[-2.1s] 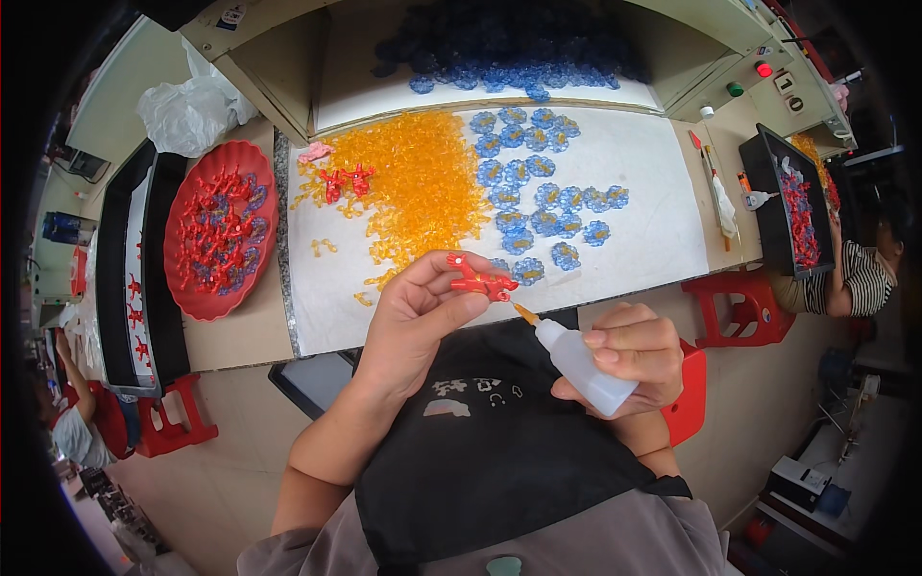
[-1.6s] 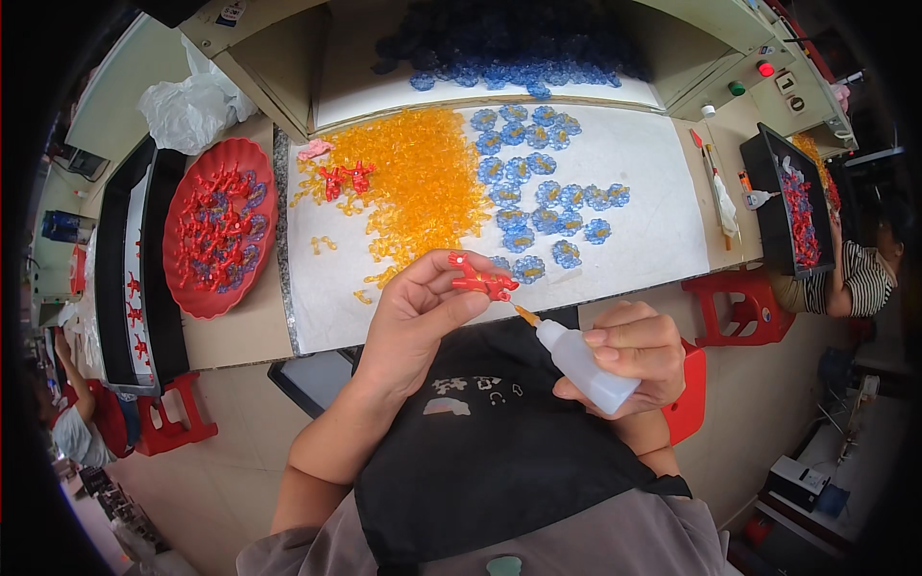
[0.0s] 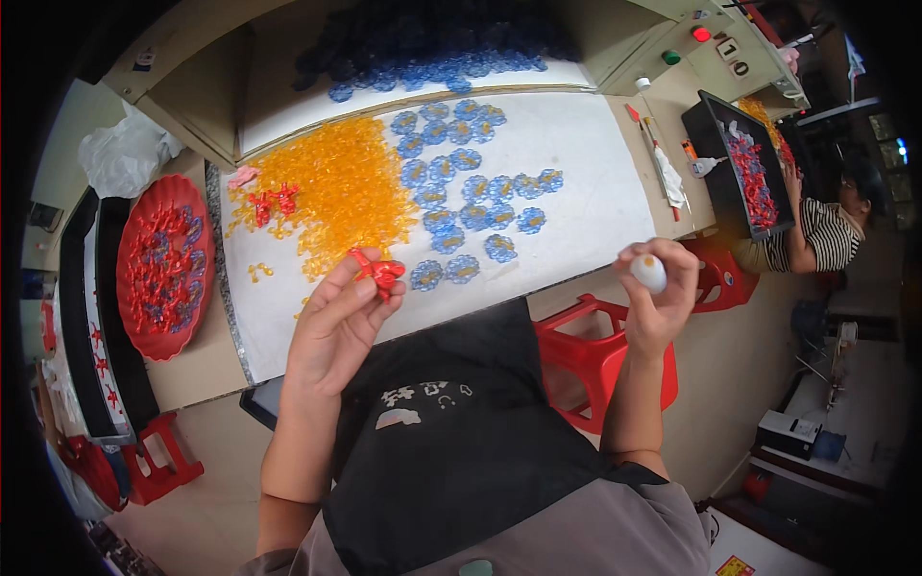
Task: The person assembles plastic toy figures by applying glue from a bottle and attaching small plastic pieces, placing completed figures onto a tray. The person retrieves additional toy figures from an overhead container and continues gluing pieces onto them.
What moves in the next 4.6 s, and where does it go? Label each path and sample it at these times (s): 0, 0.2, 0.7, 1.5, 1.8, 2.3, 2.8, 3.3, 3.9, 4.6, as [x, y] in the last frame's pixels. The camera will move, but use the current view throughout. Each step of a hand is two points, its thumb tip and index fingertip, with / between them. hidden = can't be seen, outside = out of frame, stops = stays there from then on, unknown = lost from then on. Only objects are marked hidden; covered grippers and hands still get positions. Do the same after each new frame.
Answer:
white glue bottle with orange nozzle: [648, 272] [601, 261] [576, 293] [577, 325] [574, 323] [568, 320] [561, 313] [557, 324] [555, 314] [557, 297]
red plastic toy figure: [379, 271] [361, 251] [381, 250] [452, 291] [459, 292] [461, 292] [463, 296] [467, 300] [453, 286] [454, 265]
translucent blue plastic base: hidden hidden [551, 253] [505, 332] [502, 331] [497, 330] [493, 326] [491, 334] [489, 315] [490, 299]
left hand: [368, 282]/[380, 253] [344, 263]/[352, 233] [369, 257]/[376, 232] [438, 296]/[466, 270] [447, 302]/[470, 276] [451, 298]/[472, 279] [453, 299]/[471, 282] [458, 304]/[473, 295] [461, 311]/[469, 288] [469, 293]/[472, 278]
right hand: [619, 275]/[657, 261] [578, 258]/[588, 237] [566, 284]/[554, 264] [516, 336]/[518, 320] unknown

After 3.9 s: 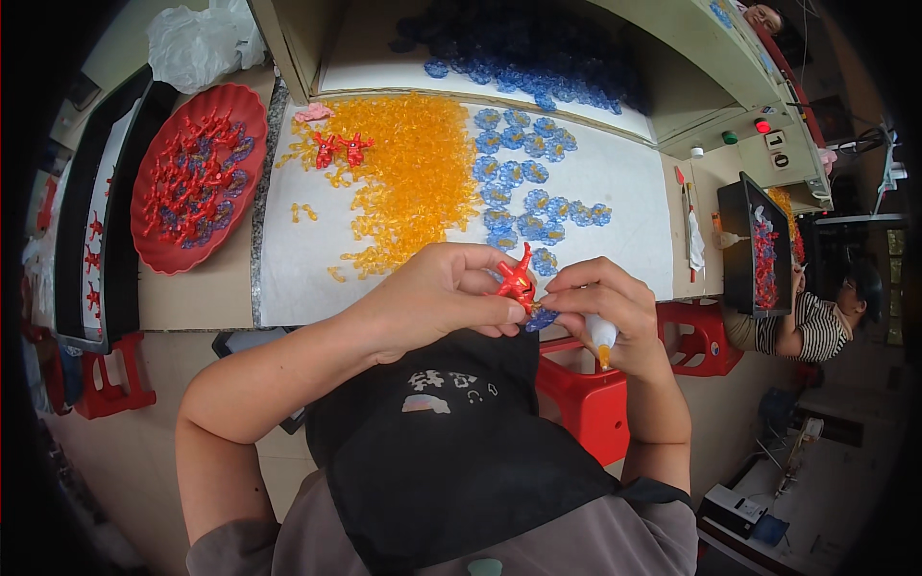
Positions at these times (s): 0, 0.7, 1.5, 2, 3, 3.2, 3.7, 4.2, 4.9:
white glue bottle with orange nozzle: [601, 330] [608, 315] [587, 319] [585, 314] [542, 312] [518, 308] [397, 247] [450, 199] [552, 257]
red plastic toy figure: [517, 282] [526, 263] [512, 266] [509, 266] [466, 269] [446, 266] [334, 217] [101, 140] [123, 151]
translucent blue plastic base: [540, 317] [551, 303] [535, 306] [533, 306] [494, 304] [472, 297] [369, 242] [110, 144] [128, 157]
left hand: [524, 306]/[526, 288] [536, 291]/[535, 279] [516, 297]/[520, 283] [512, 297]/[516, 286] [467, 298]/[473, 289] [446, 297]/[451, 290] [329, 246]/[340, 234] [113, 145]/[112, 138] [117, 148]/[114, 128]
right hand: [552, 319]/[552, 300] [550, 305]/[555, 284] [538, 305]/[541, 287] [531, 309]/[534, 290] [492, 305]/[489, 288] [467, 305]/[467, 290] [356, 255]/[350, 235] [413, 214]/[416, 169] [494, 235]/[501, 212]

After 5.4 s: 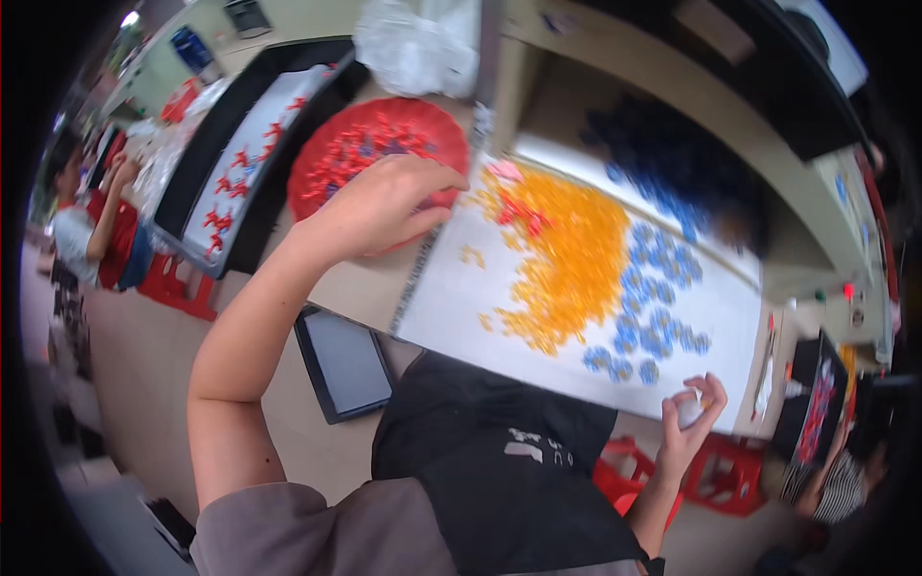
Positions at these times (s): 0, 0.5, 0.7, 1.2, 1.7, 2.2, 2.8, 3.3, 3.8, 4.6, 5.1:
white glue bottle with orange nozzle: [689, 413] [681, 424] [675, 424] [687, 413] [705, 408] [711, 410] [702, 473] [684, 471] [677, 468] stops
red plastic toy figure: [510, 210] [510, 210] [520, 222] [553, 250] [624, 330] [620, 347] [637, 374] [640, 377] stops
left hand: [442, 215]/[456, 188] [507, 233]/[524, 213] [508, 227]/[526, 202] [545, 245]/[552, 231] [608, 323]/[623, 312] [609, 344]/[614, 336] [620, 379]/[627, 356] [622, 378]/[629, 358] unknown
right hand: [669, 403]/[700, 377] [670, 430]/[689, 411] [665, 430]/[683, 410] [678, 421]/[695, 387] [702, 415]/[717, 394] [706, 419]/[725, 402] [661, 482]/[719, 467] [636, 477]/[701, 467] [630, 472]/[695, 464] stops

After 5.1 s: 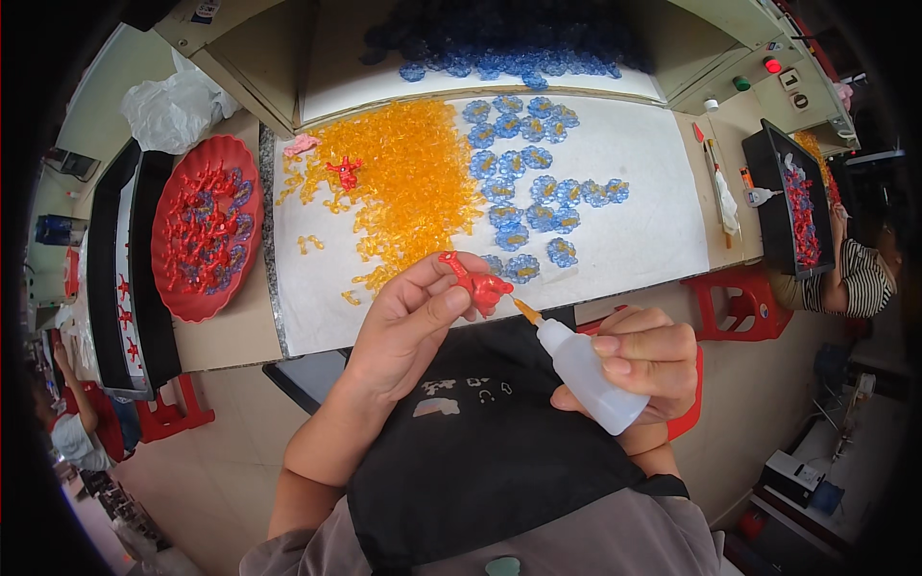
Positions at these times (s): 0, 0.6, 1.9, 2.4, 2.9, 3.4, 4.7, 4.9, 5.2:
white glue bottle with orange nozzle: [595, 377] [616, 380] [685, 278] [623, 223] [620, 187] [677, 245] [653, 307] stops
red plastic toy figure: [481, 287] [473, 279] [407, 245] [399, 245] [408, 242] [482, 243] [532, 296] [535, 293] [541, 292]
translucent blue plastic base: [615, 192] [615, 192] [615, 192] [615, 192] [624, 170] [642, 233] [574, 339] stops
left hand: [464, 291]/[481, 264] [465, 289]/[476, 258] [399, 255]/[404, 223] [392, 253]/[394, 224] [401, 250]/[402, 221] [467, 247]/[483, 223] [517, 301]/[541, 270] [519, 298]/[546, 274] [531, 295]/[557, 279]
right hand: [538, 399]/[609, 368] [558, 406]/[631, 367] [660, 280]/[691, 267] [619, 224]/[615, 195] [619, 194]/[623, 166] [635, 245]/[651, 229] [583, 336]/[598, 310] [586, 336]/[598, 311] [592, 339]/[600, 316]

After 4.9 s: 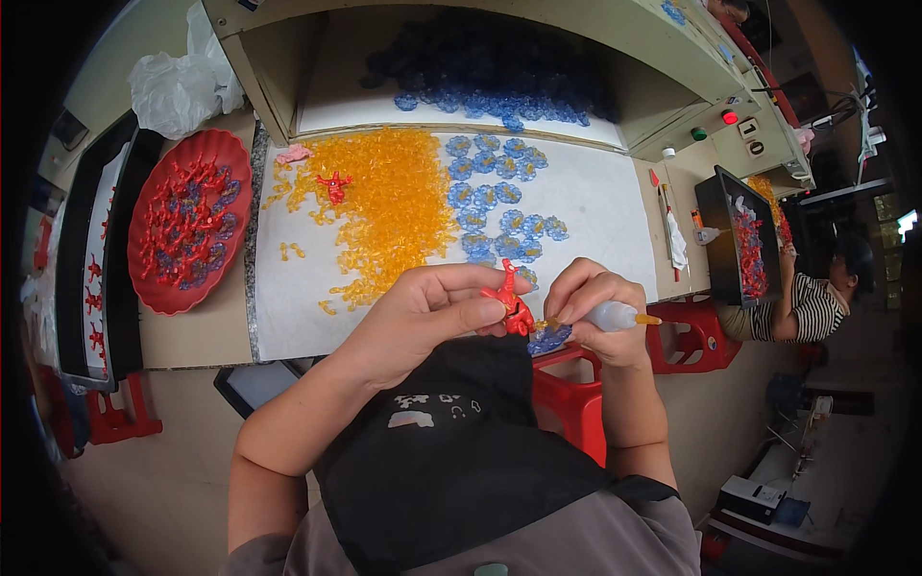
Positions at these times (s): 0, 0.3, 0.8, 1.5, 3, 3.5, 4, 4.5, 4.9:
white glue bottle with orange nozzle: [614, 317] [617, 319] [618, 326] [612, 350] [586, 334] [589, 325] [575, 328] [563, 326] [523, 318]
red plastic toy figure: [511, 304] [517, 302] [517, 302] [517, 313] [502, 294] [505, 286] [494, 282] [482, 283] [445, 275]
translucent blue plastic base: [549, 338] [550, 341] [553, 337] [545, 354] [529, 329] [532, 319] [517, 319] [508, 318] [470, 308]
left hand: [500, 306]/[520, 289] [511, 303]/[530, 293] [510, 301]/[528, 293] [511, 312]/[525, 309] [511, 318]/[516, 295] [515, 308]/[518, 289] [501, 308]/[509, 280] [486, 310]/[493, 283] [443, 304]/[453, 277]
right hand: [554, 342]/[565, 320] [560, 345]/[567, 324] [557, 340]/[563, 314] [559, 351]/[549, 334] [540, 331]/[533, 311] [537, 323]/[536, 302] [528, 321]/[522, 302] [514, 322]/[506, 300] [479, 313]/[463, 293]

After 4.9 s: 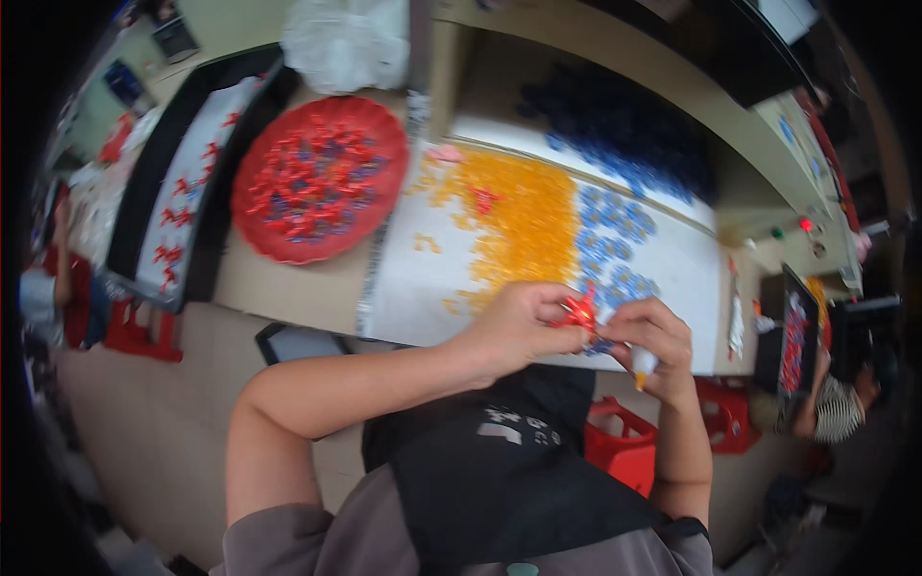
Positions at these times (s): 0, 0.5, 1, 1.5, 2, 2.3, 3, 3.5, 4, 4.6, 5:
white glue bottle with orange nozzle: [643, 361] [559, 298] [607, 281] [629, 317] [659, 361] [673, 370] [665, 362] [665, 369] [639, 354] [631, 364] [670, 382]
red plastic toy figure: [581, 311] [484, 258] [176, 138] [196, 161] [194, 159] [194, 158] [194, 158] [194, 158] hidden hidden hidden
red plastic toy figure: [484, 202] [484, 202] [484, 202] [484, 202] [484, 202] [484, 202] [489, 197] [538, 266] [585, 299] [595, 327] [599, 329]
translucent blue plastic base: [598, 344] [517, 287] [183, 140] [199, 167] [197, 168] [195, 168] [191, 170] hidden hidden hidden hidden
left hand: [585, 335]/[593, 315] [488, 286]/[497, 255] [195, 144]/[191, 133] [198, 156]/[193, 142] [248, 58]/[256, 39] [415, 167]/[424, 149] [496, 212]/[490, 198] [527, 270]/[537, 257] [563, 286]/[581, 290] [591, 332]/[591, 313] [587, 331]/[594, 314]
right hand: [605, 350]/[605, 331] [510, 293]/[510, 271] [573, 277]/[584, 250] [602, 310]/[613, 286] [637, 351]/[650, 332] [651, 358]/[664, 342] [646, 351]/[654, 338] [641, 364]/[661, 334] [627, 362]/[637, 334] [623, 378]/[632, 344] [645, 394]/[681, 362]

